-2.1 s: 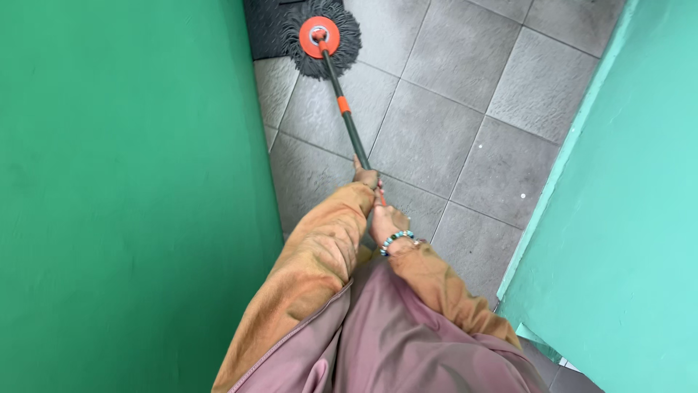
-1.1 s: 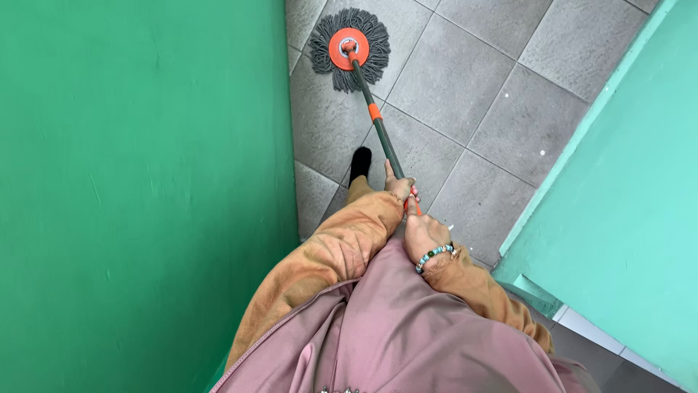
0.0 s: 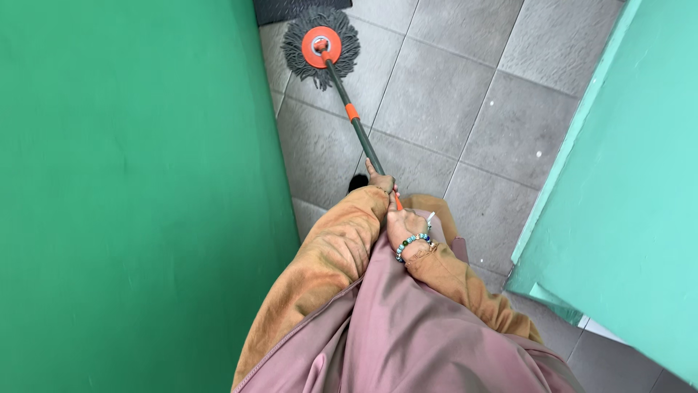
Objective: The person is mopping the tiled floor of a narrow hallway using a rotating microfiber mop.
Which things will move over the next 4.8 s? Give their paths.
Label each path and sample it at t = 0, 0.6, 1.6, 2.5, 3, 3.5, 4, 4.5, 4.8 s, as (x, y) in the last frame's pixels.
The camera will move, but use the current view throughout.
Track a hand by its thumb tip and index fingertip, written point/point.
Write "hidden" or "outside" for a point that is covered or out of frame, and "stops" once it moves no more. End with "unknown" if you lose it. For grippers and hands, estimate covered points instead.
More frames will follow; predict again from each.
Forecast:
orange and gray spin mop: (351, 111) (378, 196) (359, 152) (346, 146) (360, 200) (356, 140) (348, 118) (367, 180) (369, 171)
left hand: (391, 182)/(364, 161) (416, 253)/(407, 248) (392, 212)/(382, 207) (369, 236)/(359, 238) (385, 296)/(367, 287) (408, 225)/(384, 223) (393, 213)/(372, 206) (392, 279)/(371, 266) (407, 265)/(386, 256)
right hand: (398, 216)/(395, 199) (427, 312)/(423, 277) (401, 256)/(400, 225) (378, 242)/(372, 237) (363, 269)/(362, 268) (375, 204)/(378, 200) (364, 192)/(372, 181) (368, 247)/(372, 244) (378, 239)/(385, 232)

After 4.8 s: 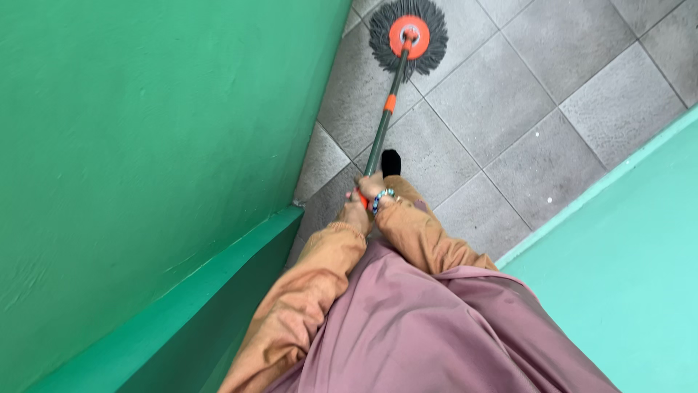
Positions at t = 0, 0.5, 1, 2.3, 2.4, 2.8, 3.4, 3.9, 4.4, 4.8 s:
orange and gray spin mop: (390, 104) (440, 4) outside (464, 23) (473, 0) outside (475, 19) (446, 85) (467, 35) outside
left hand: (372, 213)/(355, 195) (427, 133)/(407, 109) (433, 118)/(416, 93) (454, 146)/(430, 123) (468, 124)/(442, 103) (491, 57)/(469, 36) (446, 148)/(425, 123) (421, 177)/(421, 172) (456, 135)/(456, 134) (491, 49)/(491, 46)
right hand: (355, 177)/(365, 176) (409, 96)/(415, 93) (424, 70)/(430, 65) (442, 98)/(457, 87) (452, 81)/(468, 69) (475, 23)/(489, 12) (442, 99)/(457, 90) (416, 151)/(414, 158) (442, 119)/(446, 124) (475, 40)/(479, 46)

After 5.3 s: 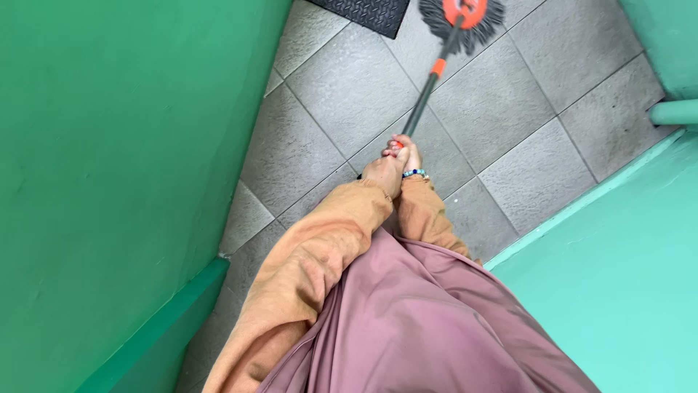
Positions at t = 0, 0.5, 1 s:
orange and gray spin mop: (438, 69) (453, 196) (400, 184)
left hand: (397, 176)/(401, 156) (381, 248)/(390, 226) (327, 256)/(327, 248)
right hand: (394, 137)/(399, 142) (376, 196)/(376, 200) (337, 216)/(338, 220)

